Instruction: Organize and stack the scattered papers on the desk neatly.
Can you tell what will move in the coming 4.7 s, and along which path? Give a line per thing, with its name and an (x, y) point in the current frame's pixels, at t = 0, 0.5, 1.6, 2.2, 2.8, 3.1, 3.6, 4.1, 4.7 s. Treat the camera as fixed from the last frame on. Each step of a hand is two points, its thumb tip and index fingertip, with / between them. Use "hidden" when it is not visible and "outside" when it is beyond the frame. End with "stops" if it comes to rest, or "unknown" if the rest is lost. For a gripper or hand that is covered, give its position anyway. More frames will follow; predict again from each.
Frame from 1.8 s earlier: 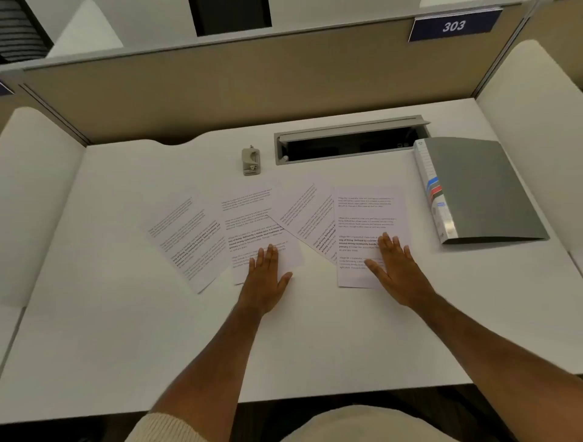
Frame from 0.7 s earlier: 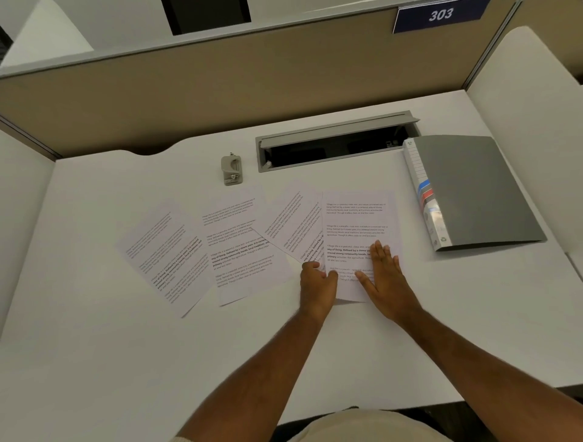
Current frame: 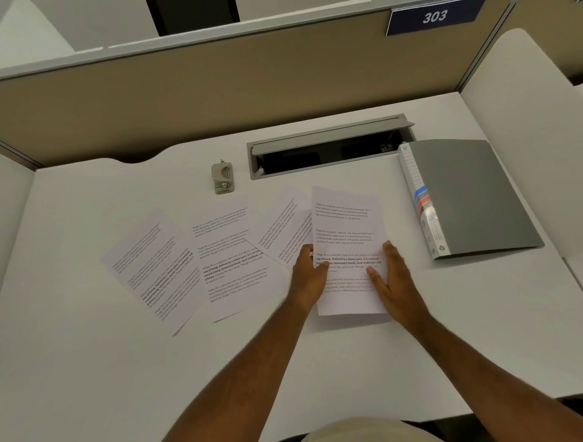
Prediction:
printed paper sheet: (351, 252) (332, 248) (246, 251) (268, 256) hidden hidden hidden hidden hidden
printed paper sheet: (291, 232) (291, 232) (322, 232) (318, 226) (285, 261) (288, 262) (319, 223) (330, 213) (333, 214)
left hand: (327, 259)/(319, 242) (308, 257)/(297, 242) (231, 264)/(217, 251) (254, 265)/(240, 249) (263, 253)/(254, 239) (276, 265)/(258, 244) (294, 240)/(290, 226) (304, 219)/(302, 205) (302, 225)/(301, 212)
right hand: (370, 270)/(386, 245) (353, 242)/(354, 234) (332, 273)/(339, 242) (323, 260)/(330, 239) (286, 301)/(297, 266) (311, 277)/(323, 253) (344, 227)/(347, 217) (355, 211)/(360, 195) (351, 217)/(357, 199)

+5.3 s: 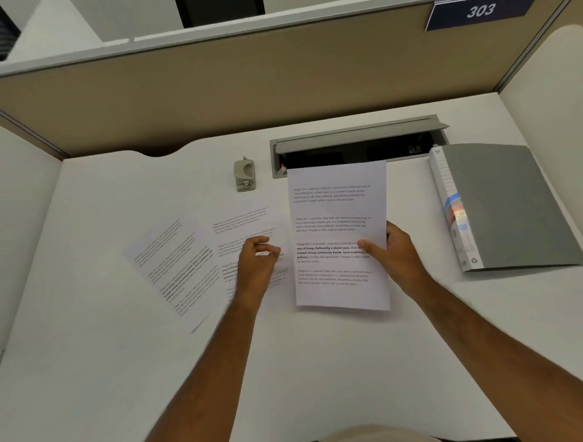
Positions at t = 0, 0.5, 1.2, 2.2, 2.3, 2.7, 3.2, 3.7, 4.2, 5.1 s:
printed paper sheet: (340, 236) (334, 249) (334, 254) (354, 249) (360, 248) (365, 220) hidden hidden hidden hidden
printed paper sheet: (249, 248) (244, 255) (243, 258) (260, 251) (276, 254) (301, 255) (316, 238) (330, 235) (340, 231) (325, 230)
left hand: (276, 247)/(264, 241) (244, 263)/(209, 265) (242, 264)/(219, 267) (252, 241)/(236, 229) (262, 243)/(248, 231) (282, 246)/(270, 234) (295, 246)/(283, 231) (307, 227)/(296, 208) (307, 221)/(300, 200) (304, 233)/(300, 217)
right hand: (359, 241)/(364, 225) (353, 252)/(358, 236) (354, 257)/(357, 242) (361, 251)/(367, 236) (357, 250)/(363, 235) (350, 233)/(351, 217) (357, 225)/(352, 216) (360, 217)/(366, 201) (364, 215)/(372, 195) (354, 233)/(357, 216)

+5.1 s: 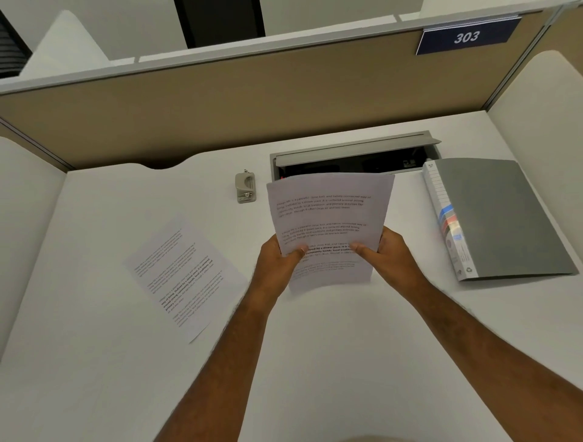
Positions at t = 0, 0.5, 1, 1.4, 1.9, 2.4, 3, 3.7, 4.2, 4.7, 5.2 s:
printed paper sheet: (330, 232) (320, 261) (313, 271) (308, 271) (309, 269) (313, 268) (326, 267) (348, 265) (361, 225) hidden hidden
printed paper sheet: (185, 275) (185, 275) (174, 284) (176, 280) (179, 279) (180, 277) (212, 258) (260, 244) (297, 253) (300, 239) (305, 236)
left hand: (305, 242)/(301, 227) (286, 260)/(274, 251) (204, 273)/(180, 275) (184, 279)/(146, 298) (187, 284)/(148, 298) (186, 281)/(150, 302) (208, 267)/(191, 260) (266, 245)/(247, 227) (282, 265)/(267, 247) (286, 256)/(281, 236) (286, 236)/(284, 216)
right hand: (353, 242)/(356, 226) (342, 267)/(347, 252) (333, 277)/(339, 264) (326, 277)/(333, 264) (327, 275)/(334, 263) (331, 274)/(337, 262) (345, 271)/(351, 260) (358, 267)/(364, 255) (356, 251)/(350, 237) (346, 240)/(343, 229) (346, 231)/(348, 213)

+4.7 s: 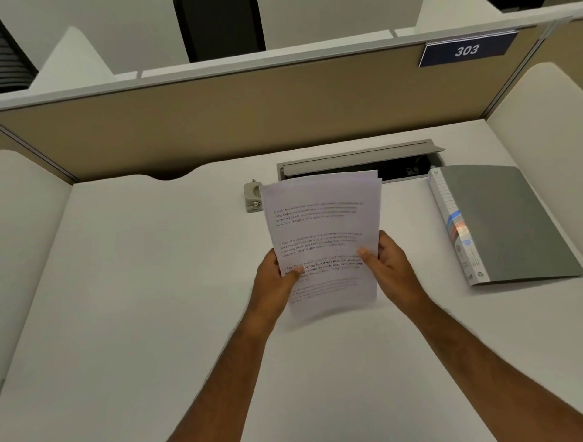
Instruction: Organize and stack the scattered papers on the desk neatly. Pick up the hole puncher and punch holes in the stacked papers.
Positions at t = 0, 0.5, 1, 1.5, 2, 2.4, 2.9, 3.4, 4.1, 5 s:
printed paper sheet: (326, 246) (333, 243) (333, 245) (326, 238) (329, 240) (332, 241) (332, 239) (340, 243) (344, 288) (335, 291)
gray hole puncher: (253, 197) (253, 197) (253, 197) (253, 197) (253, 197) (253, 197) (255, 195) (265, 227) (282, 294) (282, 297)
left hand: (302, 264)/(297, 244) (303, 244)/(301, 224) (305, 250)/(304, 232) (301, 242)/(295, 230) (262, 211)/(260, 210) (247, 192)/(240, 189) (249, 191)/(247, 191) (261, 229)/(262, 226) (274, 294)/(273, 288) (277, 298)/(275, 292)
right hand: (362, 247)/(358, 236) (362, 238)/(364, 220) (358, 245)/(361, 227) (351, 244)/(352, 231) (349, 241)/(349, 233) (351, 241)/(351, 233) (351, 239)/(351, 231) (361, 245)/(361, 236) (364, 287)/(364, 277) (356, 286)/(357, 277)

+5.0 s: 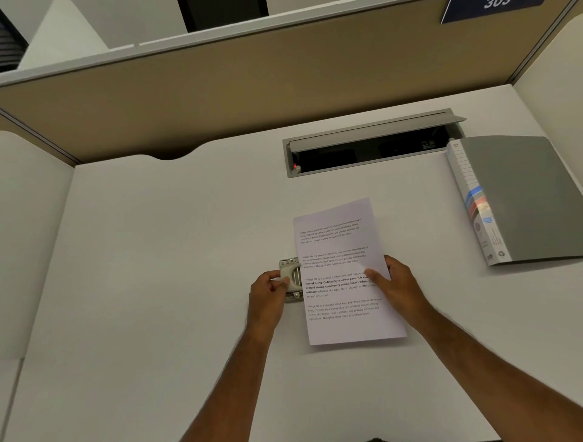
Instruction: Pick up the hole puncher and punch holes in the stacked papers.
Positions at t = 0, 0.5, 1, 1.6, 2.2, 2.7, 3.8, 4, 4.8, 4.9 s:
printed paper sheet: (345, 272) (347, 273) (348, 272) (341, 269) (340, 263) (334, 265) (332, 263) stops
left hand: (285, 280)/(283, 274) (284, 278)/(284, 272) (284, 278)/(284, 272) (285, 278)/(285, 272) (286, 276)/(286, 271) (287, 275)/(286, 270) (278, 238)/(277, 244) (274, 241)/(277, 244) (270, 251)/(279, 242) (270, 251)/(279, 243)
right hand: (367, 267)/(368, 258) (370, 266)/(370, 257) (370, 267)/(370, 256) (363, 266)/(365, 257) (363, 262)/(364, 254) (358, 263)/(358, 255) stops

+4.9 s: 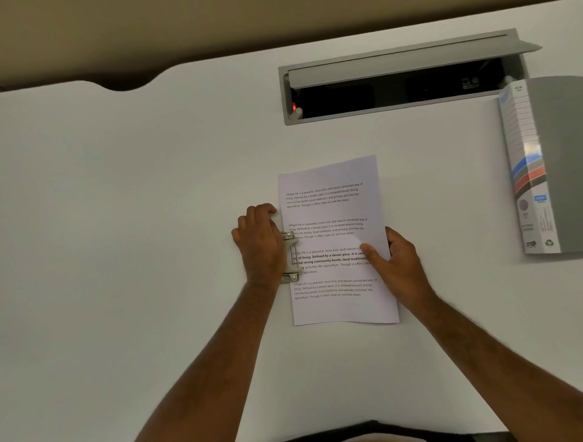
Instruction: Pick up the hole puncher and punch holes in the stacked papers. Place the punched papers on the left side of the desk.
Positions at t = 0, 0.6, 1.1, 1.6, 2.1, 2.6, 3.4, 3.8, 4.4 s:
printed paper sheet: (337, 242) (338, 243) (340, 243) (348, 237) (363, 221) (354, 210) (353, 208) (354, 210) (356, 246)
gray hole puncher: (288, 257) (289, 257) (287, 258) (284, 253) (256, 184) (250, 108) stops
left hand: (262, 225)/(273, 215) (264, 220)/(272, 216) (280, 235)/(272, 236) (275, 250)/(281, 257) (244, 176)/(250, 182) (238, 96)/(243, 107) (237, 90)/(237, 97) (277, 156)/(269, 154) (316, 258)/(314, 241)
right hand: (366, 244)/(365, 235) (366, 244)/(366, 233) (369, 244)/(368, 231) (378, 239)/(377, 226) (391, 221)/(391, 209) (383, 211)/(382, 199) (382, 210)/(382, 197) (385, 213)/(384, 200) (390, 259)/(392, 239)

